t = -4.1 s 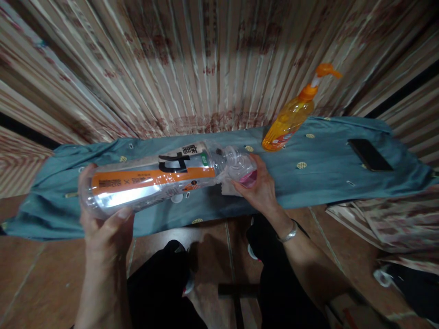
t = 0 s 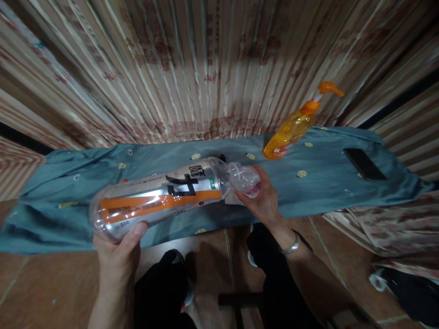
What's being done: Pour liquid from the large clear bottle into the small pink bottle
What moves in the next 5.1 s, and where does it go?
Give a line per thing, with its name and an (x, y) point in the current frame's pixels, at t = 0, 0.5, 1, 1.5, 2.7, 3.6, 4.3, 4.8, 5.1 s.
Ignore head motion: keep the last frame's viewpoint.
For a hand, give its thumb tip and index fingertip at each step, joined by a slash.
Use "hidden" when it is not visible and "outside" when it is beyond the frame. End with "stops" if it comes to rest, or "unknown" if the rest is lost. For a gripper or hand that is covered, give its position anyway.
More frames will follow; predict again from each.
left hand: (150, 219)/(126, 193) (151, 217)/(124, 189) (150, 217)/(125, 191) (150, 217)/(125, 189) (150, 219)/(126, 194) (153, 220)/(116, 188) stops

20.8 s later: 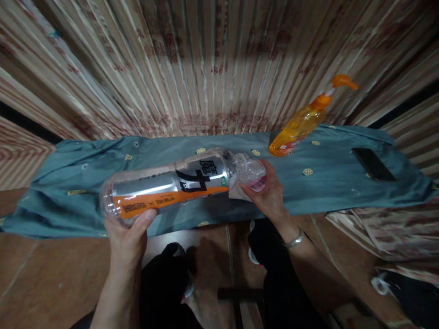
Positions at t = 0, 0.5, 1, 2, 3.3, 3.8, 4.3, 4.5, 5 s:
left hand: (156, 207)/(131, 184) (154, 207)/(122, 180) (161, 207)/(134, 184) (161, 207)/(136, 188) unknown

